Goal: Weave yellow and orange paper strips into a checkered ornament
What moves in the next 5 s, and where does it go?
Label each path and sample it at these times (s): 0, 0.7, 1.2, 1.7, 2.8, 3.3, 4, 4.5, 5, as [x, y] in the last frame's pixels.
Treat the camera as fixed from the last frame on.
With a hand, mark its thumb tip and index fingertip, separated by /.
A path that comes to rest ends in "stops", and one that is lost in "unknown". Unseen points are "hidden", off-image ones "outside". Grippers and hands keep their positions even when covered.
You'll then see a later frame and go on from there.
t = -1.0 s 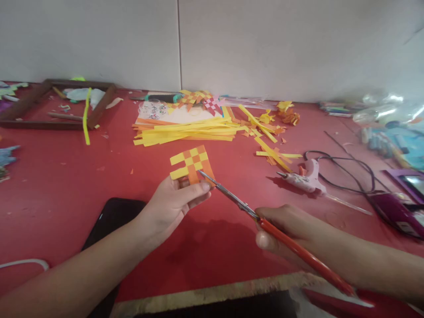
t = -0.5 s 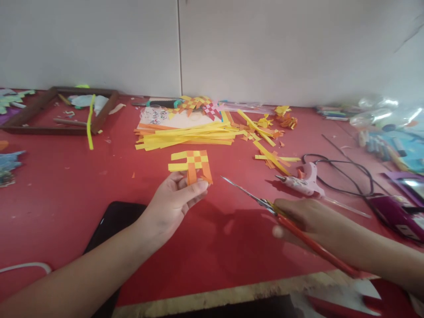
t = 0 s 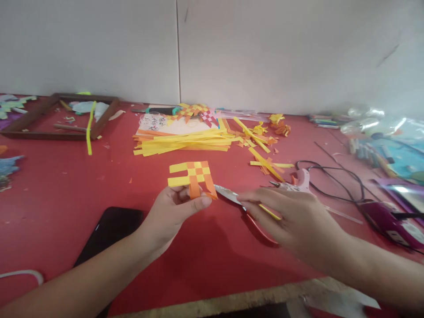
yellow and orange woven paper ornament: [195, 176] [196, 177] [213, 185] [206, 183] [205, 180] [201, 176] [203, 181] stops
red and yellow handled scissors: [246, 207] [254, 212] [254, 212] [254, 212] [251, 204] [265, 224] [270, 247] [270, 249] [268, 250]
left hand: [213, 195]/[209, 192] [209, 193]/[201, 189] [210, 191]/[211, 185] [208, 190]/[198, 188] [204, 188]/[197, 188] [200, 183]/[192, 185] [201, 185]/[193, 189] stops
right hand: [249, 200]/[241, 203] [233, 169]/[233, 178] [215, 183]/[220, 194] [210, 203]/[228, 208] [277, 223]/[259, 217] [273, 238]/[275, 239] [303, 284]/[265, 247] [289, 287]/[275, 267] [286, 303]/[275, 276]

